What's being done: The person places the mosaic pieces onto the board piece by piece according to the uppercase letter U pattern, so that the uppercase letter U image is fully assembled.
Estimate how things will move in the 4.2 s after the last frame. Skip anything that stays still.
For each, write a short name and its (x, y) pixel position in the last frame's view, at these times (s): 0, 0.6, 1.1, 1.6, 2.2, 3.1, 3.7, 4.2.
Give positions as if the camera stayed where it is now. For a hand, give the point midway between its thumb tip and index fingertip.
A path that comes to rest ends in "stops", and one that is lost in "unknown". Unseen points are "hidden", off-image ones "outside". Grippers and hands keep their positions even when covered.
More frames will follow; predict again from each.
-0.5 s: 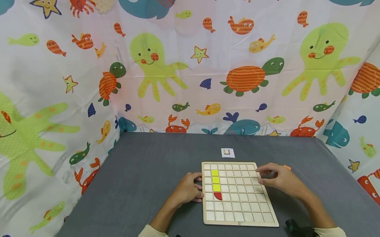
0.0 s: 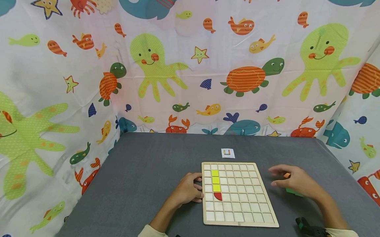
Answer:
green square tile: (290, 190) (290, 190) (290, 189) (288, 189) (289, 187) (282, 184) (270, 181) (256, 182)
right hand: (269, 176) (282, 180) (287, 185) (284, 185) (286, 183) (282, 183) (269, 182) (255, 183)

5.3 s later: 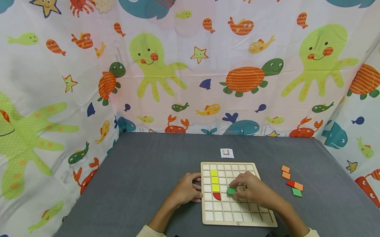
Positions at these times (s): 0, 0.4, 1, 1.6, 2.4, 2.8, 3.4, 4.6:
green square tile: (231, 191) (227, 195) stops
right hand: (231, 190) (227, 194) (226, 194) (227, 193) (246, 186) (263, 185) (282, 188) (298, 193)

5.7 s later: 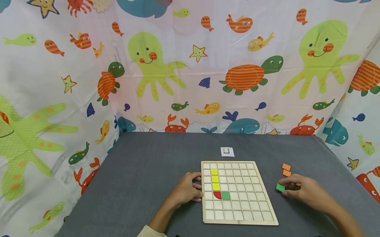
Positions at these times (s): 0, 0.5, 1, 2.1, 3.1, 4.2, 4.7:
green square tile: (280, 188) (261, 185) (244, 187) (235, 195) stops
right hand: (279, 187) (260, 184) (243, 185) (234, 193) (242, 186) (272, 175) (282, 175)

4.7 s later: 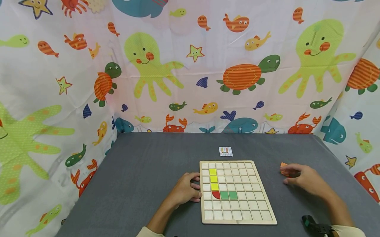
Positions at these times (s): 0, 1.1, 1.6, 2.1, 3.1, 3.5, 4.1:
right hand: (280, 174) (284, 177) (284, 178) (285, 180) stops

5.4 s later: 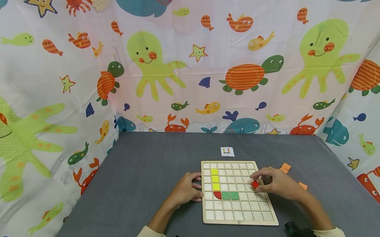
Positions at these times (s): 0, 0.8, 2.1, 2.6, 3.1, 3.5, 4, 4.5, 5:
red quarter-circle tile: (255, 185) (244, 194) stops
right hand: (253, 182) (240, 191) (242, 188) (251, 181) (269, 180) (284, 181) (298, 183) (300, 185) (301, 187)

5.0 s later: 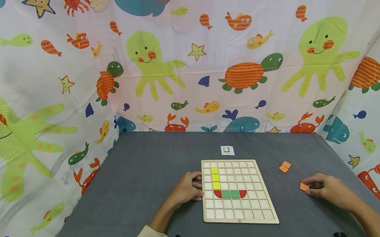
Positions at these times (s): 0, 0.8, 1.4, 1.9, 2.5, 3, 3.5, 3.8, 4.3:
orange square tile: (305, 187) (281, 180) (259, 178) (247, 181) (242, 184) stops
right hand: (301, 186) (279, 179) (257, 179) (245, 180) (240, 183) (240, 182) (246, 176) (252, 173) (265, 169)

